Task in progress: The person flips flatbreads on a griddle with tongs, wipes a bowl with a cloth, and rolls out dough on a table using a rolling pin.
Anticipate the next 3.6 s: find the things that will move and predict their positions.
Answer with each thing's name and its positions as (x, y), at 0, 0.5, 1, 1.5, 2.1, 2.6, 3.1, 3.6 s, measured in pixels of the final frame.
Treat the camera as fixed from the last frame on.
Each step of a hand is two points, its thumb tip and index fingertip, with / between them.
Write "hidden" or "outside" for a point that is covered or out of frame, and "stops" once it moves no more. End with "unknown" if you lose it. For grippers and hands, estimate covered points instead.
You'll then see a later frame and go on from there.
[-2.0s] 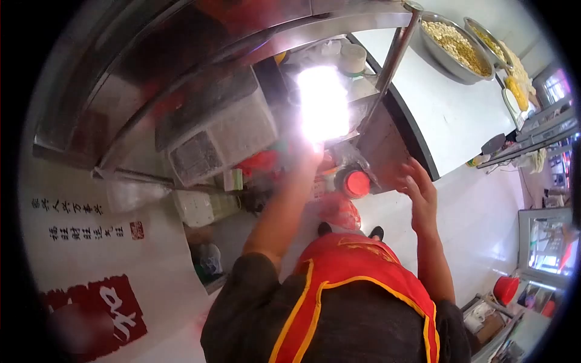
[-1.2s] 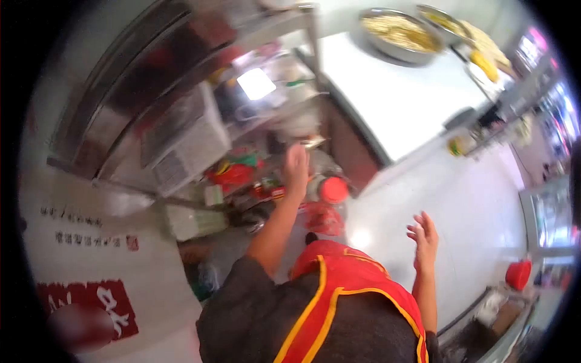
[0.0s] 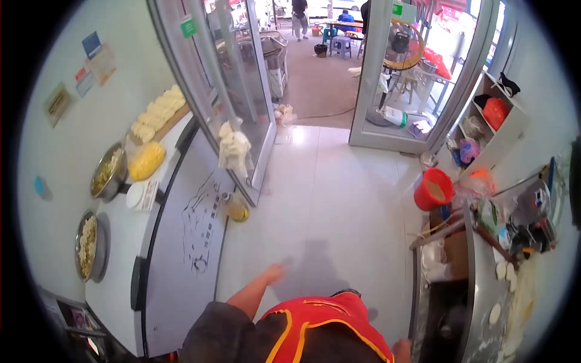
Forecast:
large round steel griddle lid: (271, 44) (271, 44) (271, 44) (271, 44) (271, 44) (259, 47) stops
metal tongs: hidden hidden hidden hidden hidden (276, 52) (277, 54) (297, 37)
left hand: (286, 268)/(285, 270) (292, 185)/(292, 187) (279, 108)/(280, 111) (295, 57)/(295, 59) (290, 40)/(287, 40) (288, 47)/(286, 47) stops
right hand: (394, 343)/(396, 343) (392, 174)/(393, 177) (351, 110)/(351, 113) (330, 72)/(330, 74) (311, 45)/(311, 47) (282, 52)/(281, 53) (279, 56)/(279, 57) (300, 39)/(300, 40)

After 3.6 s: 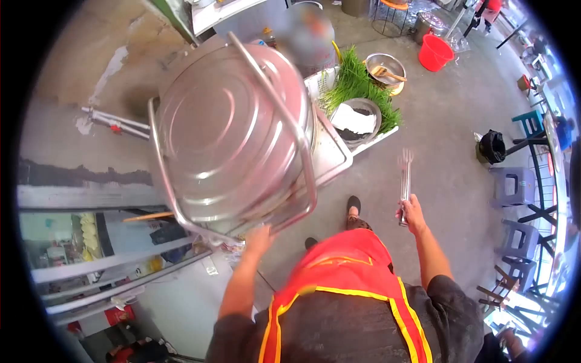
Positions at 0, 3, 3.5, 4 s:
large round steel griddle lid: (231, 132) hidden (164, 52) (163, 57)
metal tongs: (405, 184) hidden (192, 142) (242, 120)

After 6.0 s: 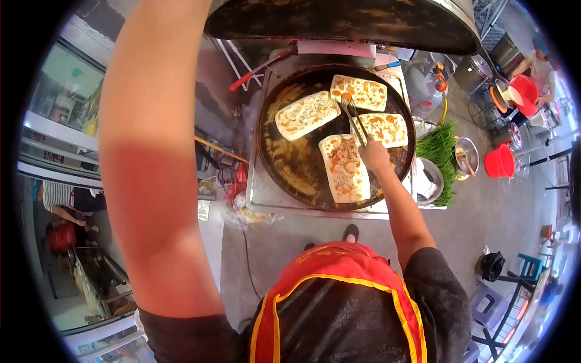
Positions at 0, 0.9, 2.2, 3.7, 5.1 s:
metal tongs: hidden hidden (439, 245) (447, 258) (471, 227)
white cloth: (424, 180) (424, 180) (424, 180) (436, 182) (456, 176)

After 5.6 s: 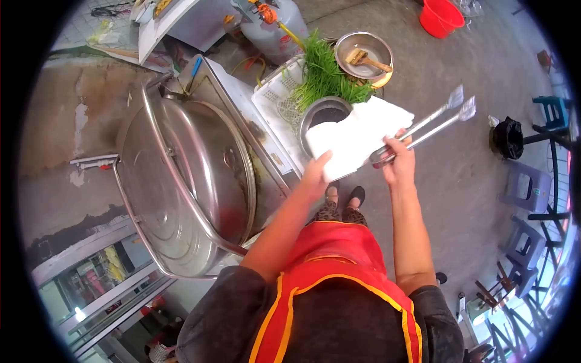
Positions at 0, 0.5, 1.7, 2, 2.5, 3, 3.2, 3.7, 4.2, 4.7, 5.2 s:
metal tongs: (425, 127) (390, 116) (352, 127) (346, 108) (331, 103) (317, 114) (327, 109) (328, 101) (335, 96) (316, 115) (308, 121)
white cloth: (356, 136) (342, 151) (301, 114) (279, 101) (275, 102) (279, 106) stops
left hand: (328, 153)/(337, 146) (346, 149)/(349, 145) (310, 112)/(287, 113) (287, 99)/(267, 106) (283, 102)/(264, 108) (287, 115)/(274, 122) (307, 144)/(299, 150) (312, 157)/(310, 158) (305, 153)/(301, 155) (309, 156)/(307, 159) (316, 156)/(312, 155)
right hand: (383, 142)/(391, 136) (366, 151)/(373, 146) (357, 171)/(369, 172) (355, 150)/(363, 145) (352, 138)/(355, 131) (337, 146)/(344, 135) (343, 144)/(350, 133) (339, 133)/(348, 123) (344, 128)/(351, 120) (335, 144)/(341, 132) (331, 144)/(334, 130)

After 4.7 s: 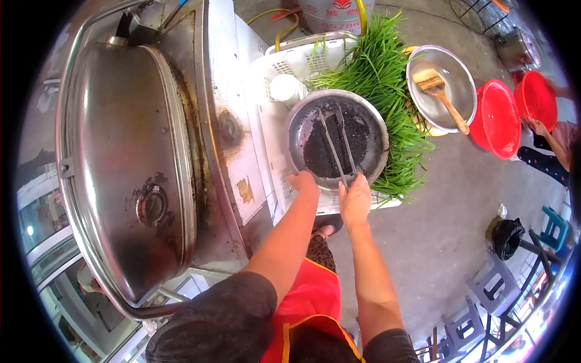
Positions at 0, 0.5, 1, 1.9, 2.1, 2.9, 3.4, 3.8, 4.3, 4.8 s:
metal tongs: (337, 145) (320, 143) (295, 189) hidden hidden hidden hidden hidden hidden hidden
steel bowl of black seeds: (337, 139) (336, 142) (299, 183) hidden hidden hidden hidden hidden hidden hidden
long wooden rolling pin: hidden hidden hidden hidden hidden hidden (126, 319) (124, 318) (132, 320) (118, 307)
left hand: (298, 170)/(295, 171) (308, 181)/(303, 175) (328, 284)/(332, 266) (226, 326)/(233, 324) (211, 322)/(215, 319) (156, 293)/(151, 286) (133, 298)/(135, 298) (126, 311)/(128, 314) (133, 316)/(134, 317) (119, 305)/(120, 307)
right hand: (340, 186)/(358, 174) (334, 179)/(348, 162) (362, 268)/(374, 248) (210, 273)/(208, 263) (171, 267)/(167, 258) (112, 258)/(112, 255) (117, 240)/(117, 236) (109, 274)/(109, 273) (111, 276)/(112, 275) (115, 304)/(115, 307)

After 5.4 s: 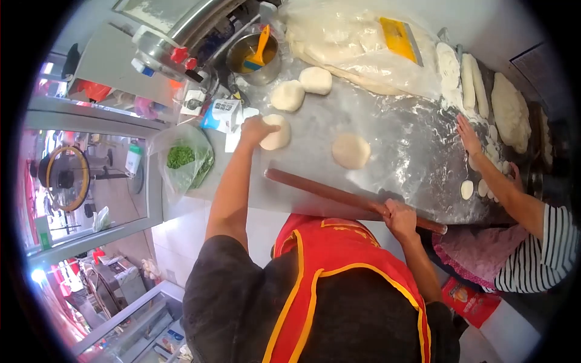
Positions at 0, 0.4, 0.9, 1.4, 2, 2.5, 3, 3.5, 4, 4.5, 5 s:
long wooden rolling pin: (354, 201) (352, 182) (371, 196) (375, 158) (375, 161) (363, 183) (348, 187) (368, 138) (364, 141) (346, 187) (341, 185)
round piece of dough: (350, 151) (350, 151) (367, 174) (367, 165) (367, 162) (364, 166) (359, 170) (363, 154) (363, 154) (355, 161) (357, 170)
small ball of dough: (274, 132) (264, 108) stops
left hand: (277, 127)/(265, 123) (283, 106)/(275, 96) (362, 177)/(368, 159) (335, 141)/(328, 121) (338, 154)/(330, 130) (324, 183)/(328, 175) (314, 188)/(315, 173) (343, 111)/(333, 89) (334, 121)/(323, 99) (315, 191)/(316, 182) (306, 189)/(302, 172)
right hand: (384, 211)/(389, 208) (380, 200)/(385, 193) (387, 202)/(392, 196) (397, 151)/(406, 135) (397, 167)/(408, 151) (359, 147)/(365, 141) (391, 188)/(397, 178) (410, 134)/(420, 119) (405, 139)/(415, 125) (345, 147)/(348, 139) (390, 184)/(395, 171)

